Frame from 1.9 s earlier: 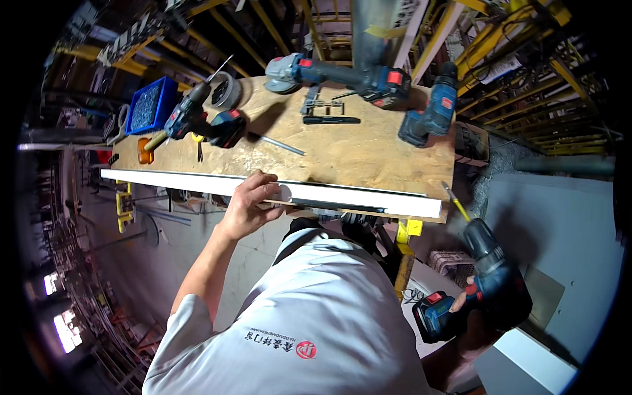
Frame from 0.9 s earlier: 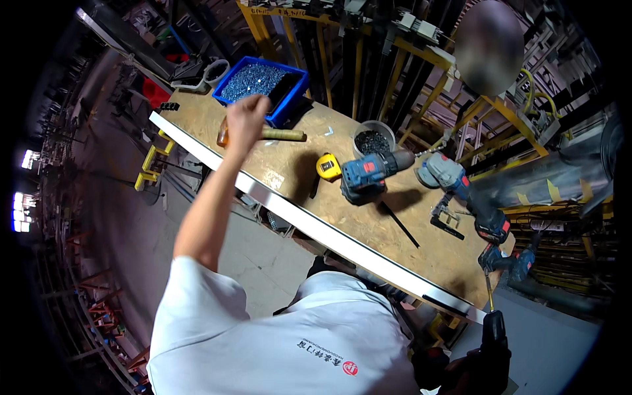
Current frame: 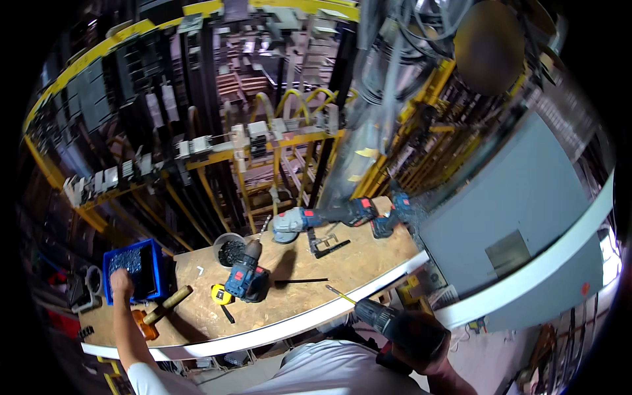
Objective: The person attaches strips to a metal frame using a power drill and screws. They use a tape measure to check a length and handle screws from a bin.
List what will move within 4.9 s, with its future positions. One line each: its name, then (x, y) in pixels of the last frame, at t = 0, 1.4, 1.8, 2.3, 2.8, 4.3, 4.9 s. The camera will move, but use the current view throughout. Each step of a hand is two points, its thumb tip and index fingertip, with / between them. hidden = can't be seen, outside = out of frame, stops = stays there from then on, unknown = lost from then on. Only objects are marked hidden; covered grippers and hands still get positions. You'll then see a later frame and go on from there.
blue cordless driver with yellow bit: (403, 332) (403, 333) (431, 323) (432, 317) (449, 315) (444, 317) (434, 308)
long white metal frame profile: (286, 327) (286, 327) (286, 327) (286, 327) (286, 327) (321, 322) (324, 324)
small silver screw: hidden hidden (355, 297) (370, 298) (376, 305) (375, 300) (371, 299)
left hand: (132, 278)/(129, 278) (305, 318)/(310, 321) (348, 300)/(352, 314) (361, 296)/(371, 302) (366, 302)/(376, 308) (367, 311)/(365, 296) (367, 308)/(366, 299)
right hand: (391, 350)/(406, 319) (399, 348)/(402, 307) (420, 336)/(419, 310) (419, 326)/(420, 305) (445, 301)/(435, 293) (440, 326)/(435, 300) (436, 320)/(426, 292)

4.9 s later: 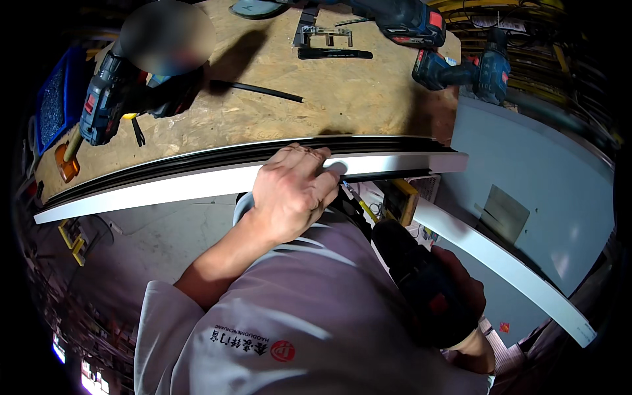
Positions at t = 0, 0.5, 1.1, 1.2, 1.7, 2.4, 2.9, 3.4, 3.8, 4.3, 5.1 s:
blue cordless driver with yellow bit: (423, 286) (416, 287) (388, 306) (386, 310) (377, 290) (375, 290) (372, 290) (373, 286) (374, 284) (373, 276) (374, 269)
long white metal frame profile: (262, 170) (261, 173) (267, 178) (269, 181) (278, 184) (285, 182) (285, 182) (286, 184) (286, 184) (288, 183) (290, 179)
left hand: (332, 189)/(338, 173) (331, 193)/(338, 169) (329, 197)/(337, 177) (327, 199)/(334, 179) (320, 192)/(324, 185) (320, 191)/(324, 186) (319, 188)/(324, 186) (320, 188)/(323, 188) (320, 193)/(325, 189) (320, 189)/(325, 178) (322, 179)/(324, 162)
right hand: (410, 304)/(433, 248) (404, 311)/(425, 249) (383, 331)/(398, 265) (380, 332)/(395, 270) (380, 328)/(400, 256) (404, 317)/(399, 252) (402, 318)/(396, 253) (406, 315)/(396, 251) (408, 317)/(396, 251) (411, 307)/(392, 249) (415, 302)/(389, 245)

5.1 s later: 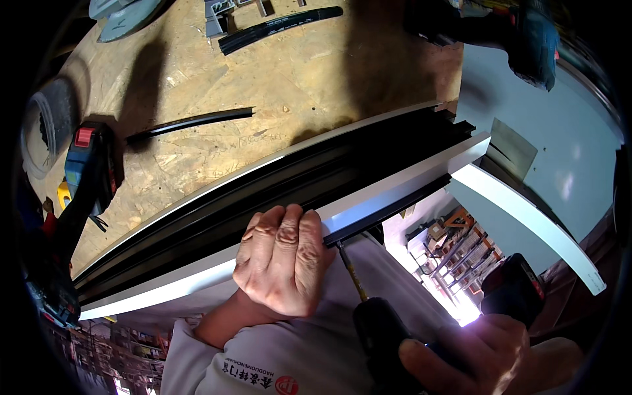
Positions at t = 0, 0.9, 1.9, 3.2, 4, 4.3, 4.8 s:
blue cordless driver with yellow bit: (390, 355) (393, 359) (420, 359) (434, 384) (464, 290) (466, 303) (468, 306)
long white metal frame profile: (272, 209) (252, 221) (230, 216) (186, 210) (191, 209) stops
black strip: (389, 210) (388, 209) (388, 195) (376, 177) (329, 192) (340, 191) (340, 189)
left hand: (311, 227)/(307, 210) (334, 240)/(317, 206) (321, 229)/(313, 197) (288, 201)/(298, 185) (301, 212)/(313, 204) (309, 212)/(322, 206) (307, 210)/(318, 204)
right hand: (430, 371)/(405, 348) (424, 376)/(417, 337) (431, 359)/(408, 326) (439, 372)/(440, 358) (455, 310)/(473, 276) (452, 321)/(475, 290) (453, 323)/(487, 293)

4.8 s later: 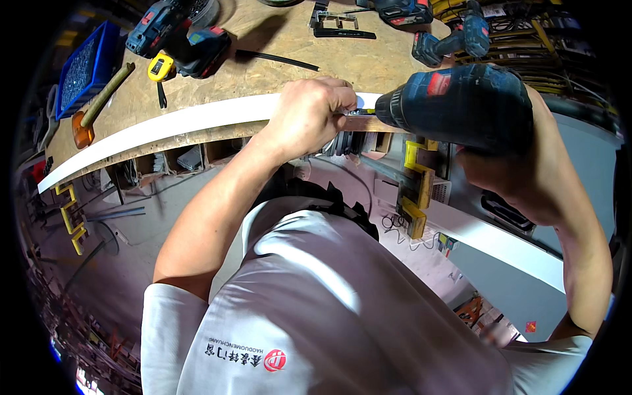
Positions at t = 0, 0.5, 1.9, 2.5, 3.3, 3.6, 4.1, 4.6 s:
blue cordless driver with yellow bit: (459, 107) (457, 115) (529, 127) (378, 244) (334, 266) (320, 228) hidden (101, 83)
long white metal frame profile: (252, 109) (254, 111) (234, 106) (254, 114) (254, 114) (254, 114) (254, 114) (106, 155)
black strip: (363, 113) (369, 113) (392, 111) (398, 115) stops
left hand: (338, 117)/(348, 108) (346, 119)/(346, 110) (321, 117)/(333, 99) (236, 152)/(235, 146) (340, 162)/(353, 122) (211, 197)/(201, 184) (77, 179)/(69, 176) (52, 185)/(52, 180)
right hand: (468, 163)/(466, 94) (466, 159)/(457, 117) (511, 170)/(508, 94) (366, 255)/(373, 235) (323, 274)/(327, 265) (319, 246)/(319, 233) (62, 175)/(49, 98) (100, 91)/(125, 51)

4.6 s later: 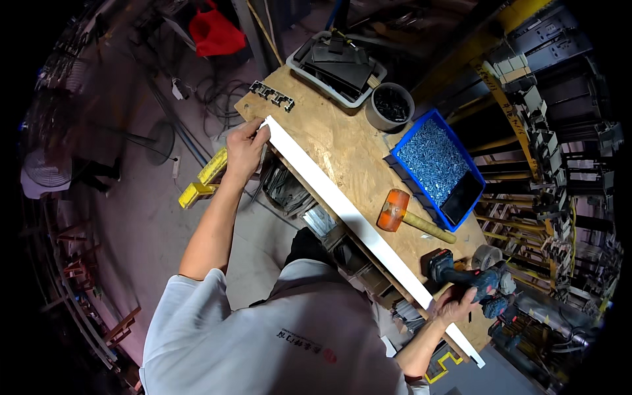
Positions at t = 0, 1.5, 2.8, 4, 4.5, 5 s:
blue cordless driver with yellow bit: (474, 281) (464, 272) stops
long white metal frame profile: (367, 235) (407, 285) (384, 239) (385, 249) (402, 259) (405, 262)
black strip: hidden hidden (300, 183) (307, 176) (327, 190) (334, 194)
left hand: (267, 129)/(265, 117) (245, 88)/(242, 87) (268, 137)/(283, 116) (282, 155)/(292, 144) (293, 165)/(302, 154) (301, 171)/(309, 160)
right hand: (471, 288)/(485, 277) (471, 300)/(471, 296) (318, 212)/(328, 208) (324, 200)/(333, 185) (350, 222)/(355, 218) (355, 228)/(362, 222)

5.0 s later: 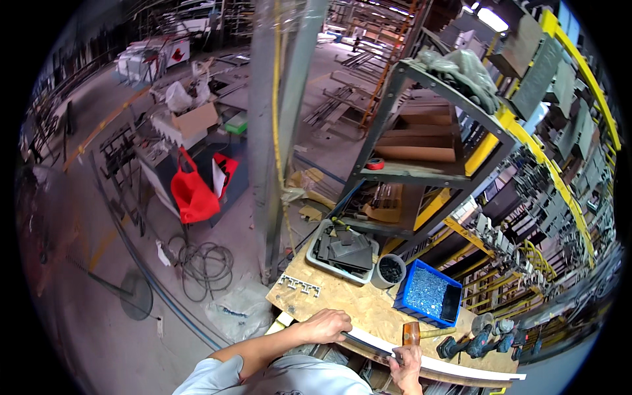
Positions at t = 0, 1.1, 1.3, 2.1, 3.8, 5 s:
blue cordless drill with twist bit: (502, 344) (502, 344) (502, 344) (502, 344) hidden (445, 386)
long white metal frame profile: (423, 362) (430, 364) (439, 362) (457, 374) (428, 361) (420, 361)
black strip: (369, 346) (361, 347) (365, 346) hidden (382, 355) (378, 352)
left hand: (342, 339)/(345, 331) (332, 339)/(338, 331) (332, 334)/(337, 328) (407, 349)/(409, 347) (375, 360)/(390, 346) (370, 356)/(376, 349)
right hand: (390, 359)/(395, 354) (385, 361)/(389, 357) (391, 363)/(398, 355) (503, 360)/(505, 358) unknown

